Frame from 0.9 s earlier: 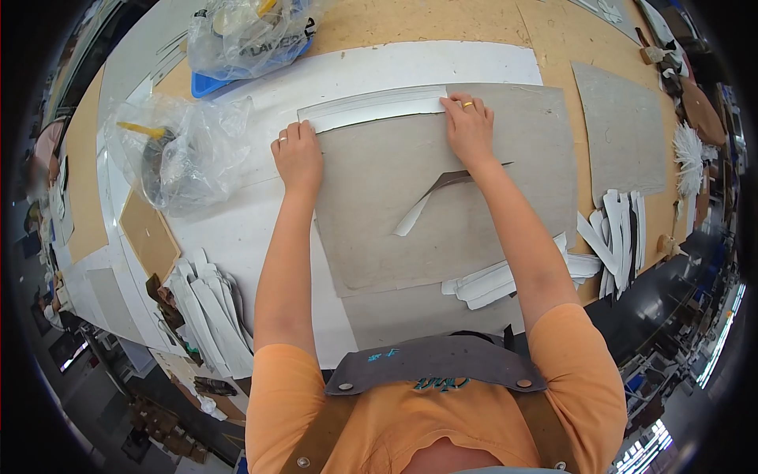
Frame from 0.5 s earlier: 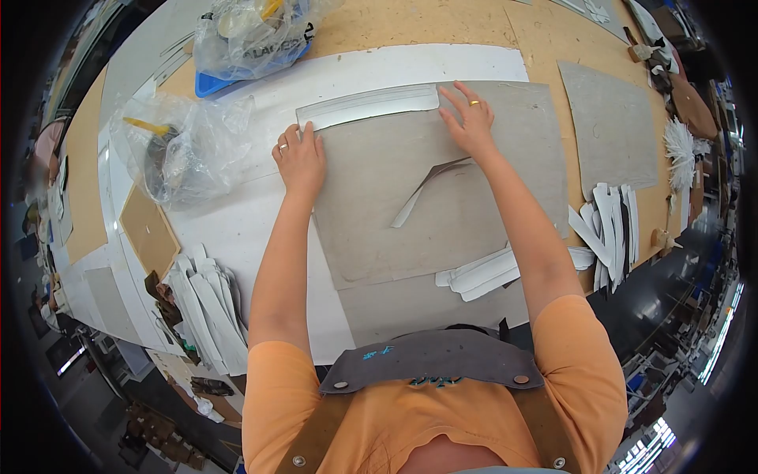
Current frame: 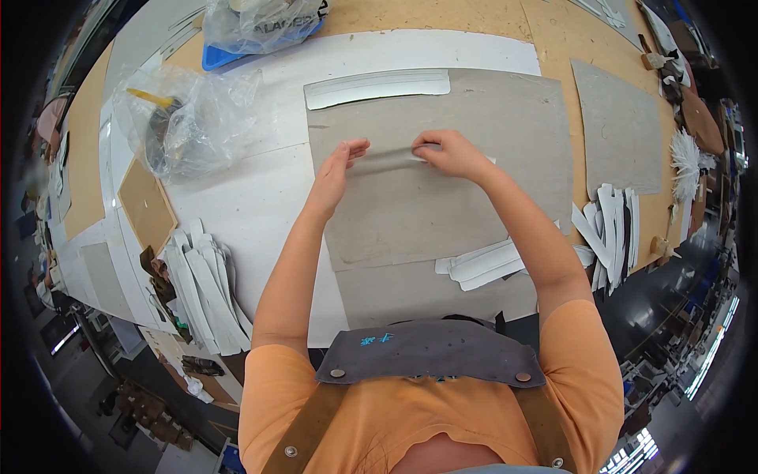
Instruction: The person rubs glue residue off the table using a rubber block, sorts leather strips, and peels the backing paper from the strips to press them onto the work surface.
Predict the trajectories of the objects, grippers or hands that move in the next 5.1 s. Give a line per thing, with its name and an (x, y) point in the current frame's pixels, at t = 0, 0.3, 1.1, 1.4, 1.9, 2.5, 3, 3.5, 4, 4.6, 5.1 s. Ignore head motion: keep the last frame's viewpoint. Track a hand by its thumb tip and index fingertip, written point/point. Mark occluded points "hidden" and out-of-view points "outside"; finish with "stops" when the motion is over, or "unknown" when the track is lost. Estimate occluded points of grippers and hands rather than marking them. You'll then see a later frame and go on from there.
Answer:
white and grey leather strip: (409, 156) (377, 134) (378, 99) (379, 99) (377, 98) (382, 98) (381, 97) (381, 97) (381, 97) (381, 97) hidden
white and grey leather strip: hidden hidden hidden hidden hidden hidden hidden (479, 260) (412, 229) (391, 139) (381, 106)
bunch of white leather strips: (490, 263) (490, 263) (490, 263) (490, 263) (490, 263) (490, 263) (490, 263) (507, 259) (439, 236) (430, 234) (430, 234)
left hand: (348, 144)/(361, 139) (348, 133)/(344, 125) (310, 107)/(302, 102) (311, 109)/(302, 104) (312, 109)/(303, 104) (328, 122)/(317, 105) (314, 126)/(305, 113) (443, 266)/(447, 254) (386, 228)/(387, 223) (325, 143)/(326, 135) (314, 112)/(308, 105)
right hand: (416, 154)/(415, 154) (393, 135)/(398, 138) (447, 88)/(453, 81) (446, 86)/(453, 80) (446, 85)/(453, 82) (447, 91)/(451, 89) (485, 127)/(489, 123) (491, 260)/(487, 248) (420, 221)/(423, 216) (453, 130)/(452, 126) (447, 93)/(449, 93)

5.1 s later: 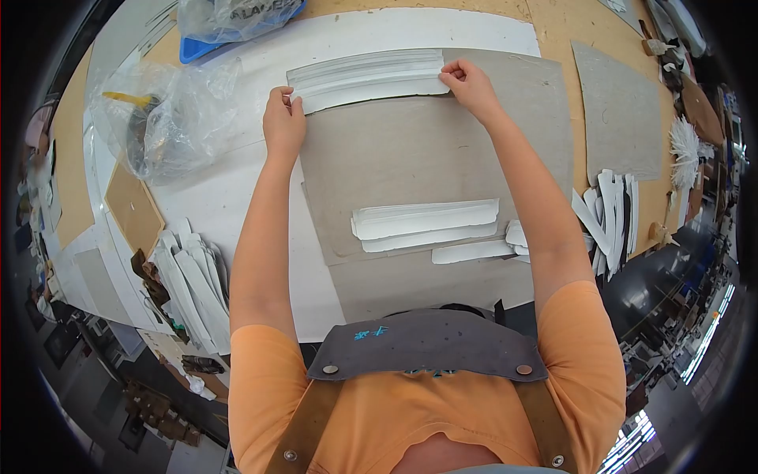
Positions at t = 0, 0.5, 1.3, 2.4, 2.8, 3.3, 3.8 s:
left hand: (298, 99)/(292, 92) (299, 98)/(289, 93) (302, 99)/(301, 95) (317, 114)/(308, 101) (316, 104)/(310, 97) (314, 105)/(311, 93) (313, 109)/(311, 89)
right hand: (441, 75)/(444, 75) (438, 75)/(442, 75) (436, 75)/(441, 72) (443, 73)/(446, 71) (447, 69)/(451, 67) (425, 94)/(426, 78) (409, 92)/(407, 72)

